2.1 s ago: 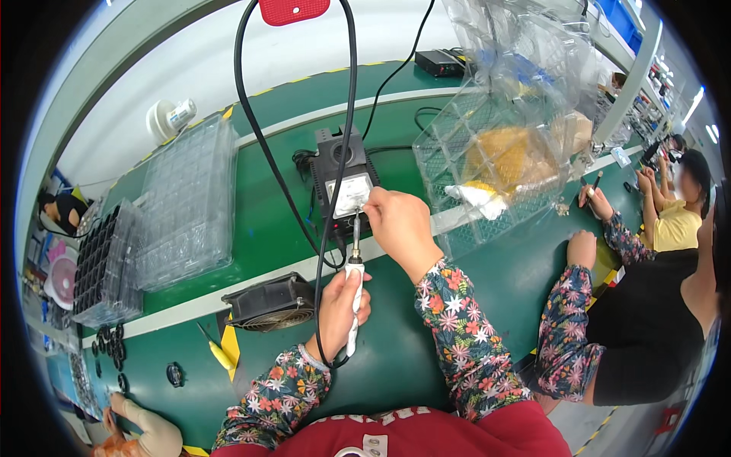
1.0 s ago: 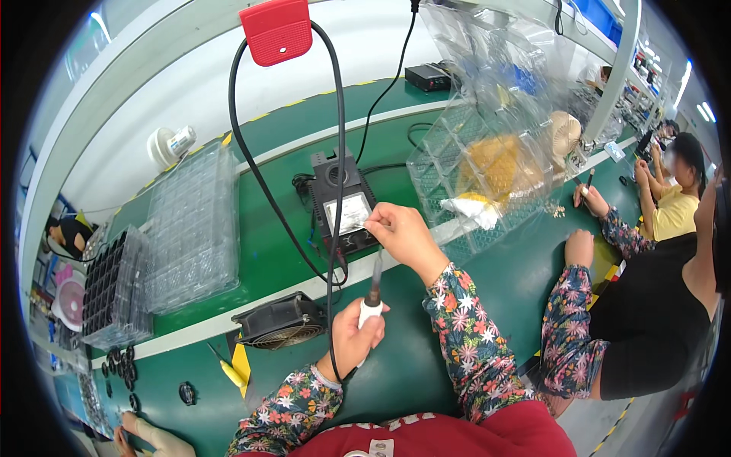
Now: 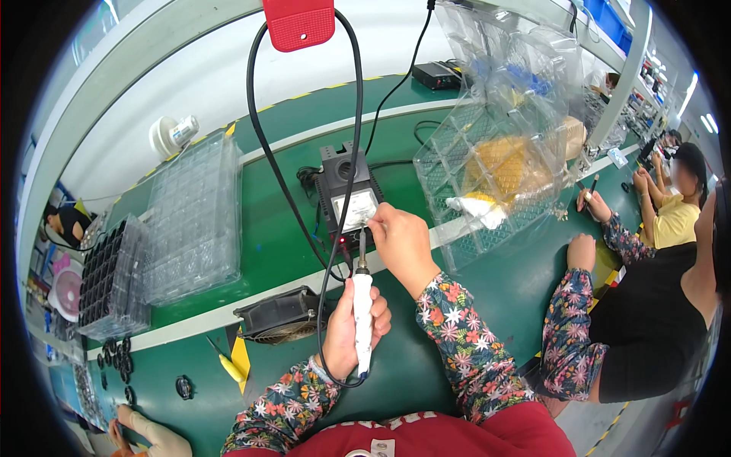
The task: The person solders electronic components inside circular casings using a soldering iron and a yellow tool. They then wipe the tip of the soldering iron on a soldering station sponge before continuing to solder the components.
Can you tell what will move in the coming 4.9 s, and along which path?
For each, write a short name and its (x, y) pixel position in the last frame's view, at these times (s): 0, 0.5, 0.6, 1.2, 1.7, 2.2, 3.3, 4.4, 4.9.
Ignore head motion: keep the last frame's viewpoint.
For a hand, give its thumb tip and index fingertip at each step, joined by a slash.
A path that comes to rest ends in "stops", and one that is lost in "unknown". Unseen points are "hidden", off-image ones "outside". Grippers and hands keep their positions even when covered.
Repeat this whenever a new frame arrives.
white-handled soldering iron: (362, 299) (360, 298) (358, 298) (357, 294) (382, 304) (401, 354) (354, 403) (351, 384) (345, 387)
small pale flat strip: (364, 223) (365, 223) (364, 222) (364, 218) (408, 232) hidden (391, 257) stops
left hand: (352, 278)/(379, 296) (348, 279)/(378, 291) (349, 278)/(376, 291) (348, 273)/(375, 287) (388, 283)/(405, 291) (394, 347)/(415, 337) (367, 407)/(379, 393) (365, 385)/(378, 378) (358, 386)/(370, 377)
right hand: (376, 222)/(386, 223) (377, 222)/(386, 225) (376, 222)/(385, 224) (376, 221)/(383, 222) (422, 235)/(421, 232) (403, 251)/(404, 252) (395, 289)/(394, 279) (383, 307)/(386, 273) (380, 304)/(381, 268)

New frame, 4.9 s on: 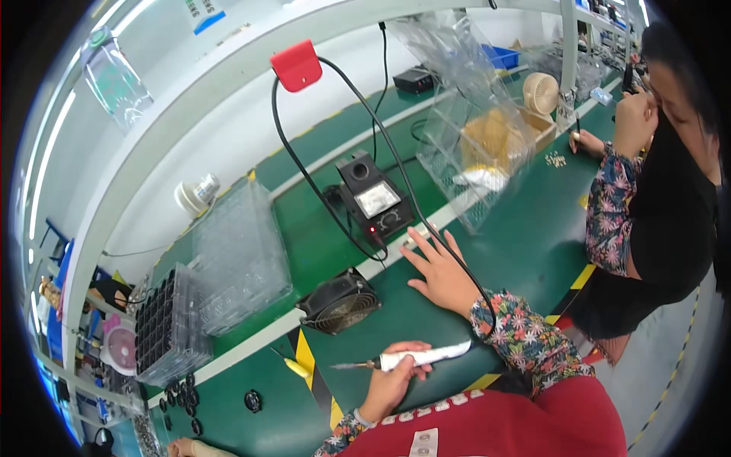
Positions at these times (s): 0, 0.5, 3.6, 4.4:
right hand: (419, 283)/(412, 250) (419, 294)/(413, 254) (416, 307)/(414, 266) (416, 306)/(414, 265)

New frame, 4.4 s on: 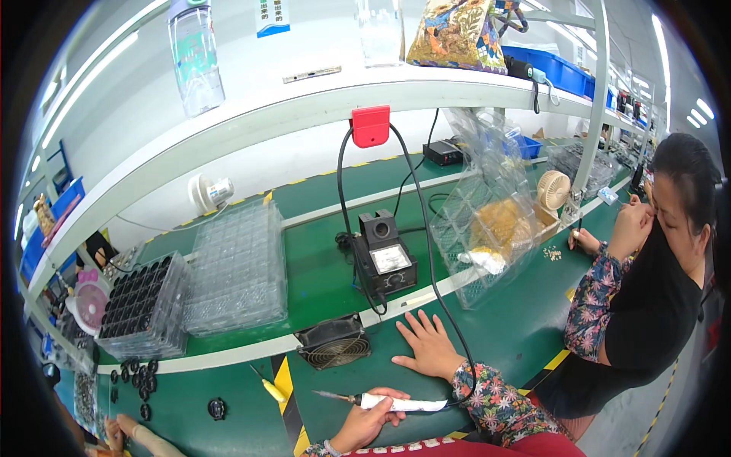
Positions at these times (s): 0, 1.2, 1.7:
white-handled soldering iron: (382, 402) (386, 399) (367, 396)
left hand: (393, 398)/(404, 395) (403, 396)/(411, 392) (379, 393)/(389, 386)
right hand: (400, 359)/(406, 322) (405, 358)/(409, 322) (403, 406)/(396, 377)

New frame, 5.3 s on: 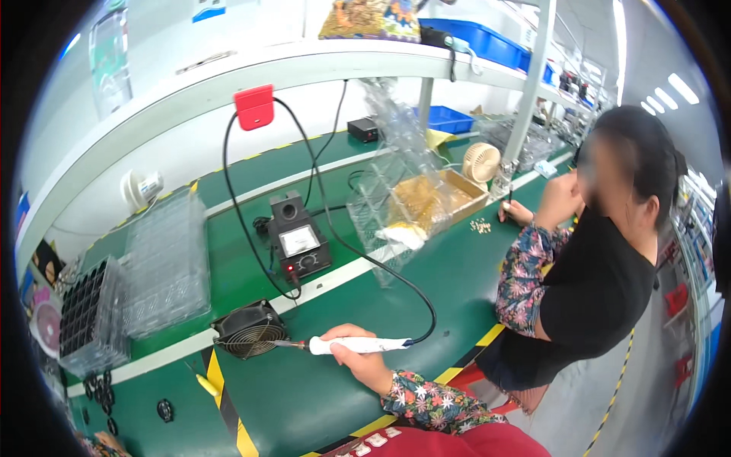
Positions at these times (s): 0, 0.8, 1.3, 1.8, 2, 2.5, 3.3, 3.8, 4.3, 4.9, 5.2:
white-handled soldering iron: (339, 345) (343, 318) (345, 319) (347, 321) (346, 322) (339, 333) (336, 332) (346, 343) (331, 352) stops
yellow-handled pick tool: (207, 385) (207, 385) hidden hidden hidden hidden (206, 384) (219, 414) (235, 411) (255, 406) (265, 403)
black circular casing: (164, 410) (164, 410) (164, 410) (164, 410) (164, 410) (164, 410) (164, 410) (164, 410) (165, 413) (253, 399) (292, 382)
right hand: (338, 345)/(331, 337) (350, 313)/(341, 311) (353, 307)/(346, 312) (354, 309)/(342, 312) (352, 310)/(339, 314) (351, 324)/(331, 325) (336, 311)/(339, 318) (340, 335)/(343, 332) (317, 352)/(321, 351) (313, 354)/(318, 355) (308, 342)/(317, 345)

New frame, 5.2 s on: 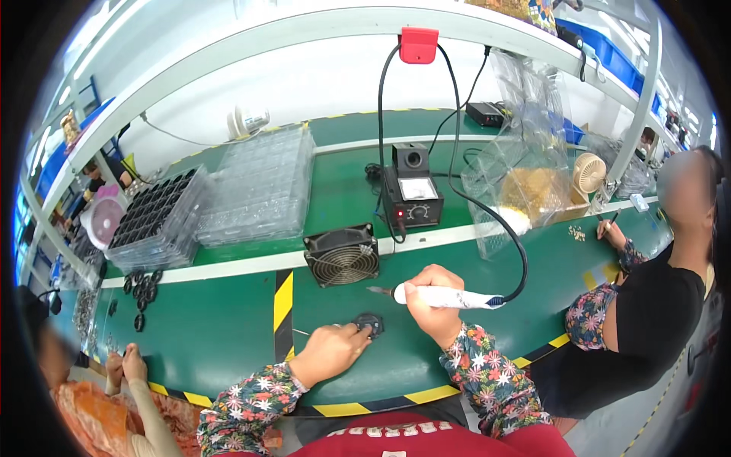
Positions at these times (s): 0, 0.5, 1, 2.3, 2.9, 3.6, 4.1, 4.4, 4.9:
white-handled soldering iron: (428, 297) (440, 291) (450, 287) (443, 284) (441, 289) (446, 299) (438, 303) stops
yellow-handled pick tool: (331, 339) (337, 349) (287, 286) (289, 261) (292, 263) (334, 339) (340, 349) stops
left hand: (373, 346)/(374, 334) (369, 347)/(371, 336) (319, 279)/(301, 251) (315, 263)/(308, 240) (321, 263)/(309, 234) (355, 340)/(362, 325) (367, 348)/(368, 337) stops
right hand: (411, 284)/(418, 290) (431, 281)/(435, 287) (443, 276)/(448, 281) (421, 280)/(427, 287) (419, 284)/(427, 292) (437, 290)/(443, 295) (429, 295)/(434, 299) (423, 297)/(430, 303) (419, 297)/(428, 303)

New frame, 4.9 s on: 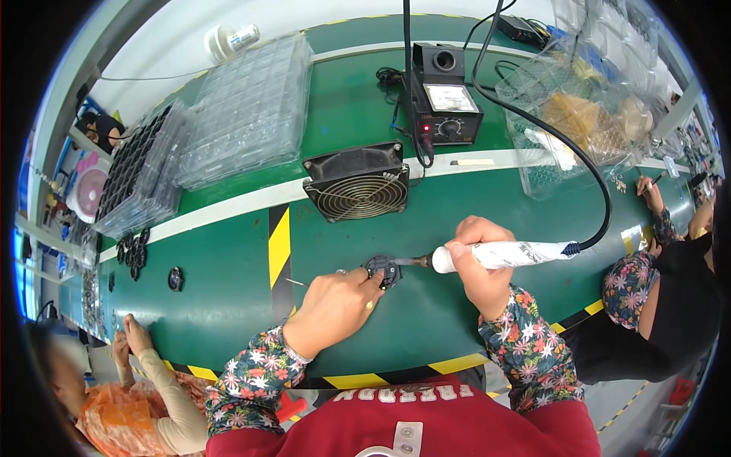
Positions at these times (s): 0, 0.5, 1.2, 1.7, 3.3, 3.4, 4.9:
white-handled soldering iron: (475, 257) (472, 257) (466, 263) (460, 259) (455, 273) (455, 273) (457, 261)
yellow-handled pick tool: (349, 299) (317, 283) (349, 290) (354, 299) (336, 293) stops
left hand: (384, 296)/(385, 280) (364, 278)/(354, 266) (374, 298)/(370, 281) (387, 297)/(374, 289) (372, 274)/(362, 286) stops
right hand: (453, 244)/(464, 252) (452, 245)/(462, 252) (444, 254)/(454, 258) (435, 250)/(448, 259) (426, 265)/(442, 268) (426, 265)/(443, 267) (428, 251)/(445, 262)

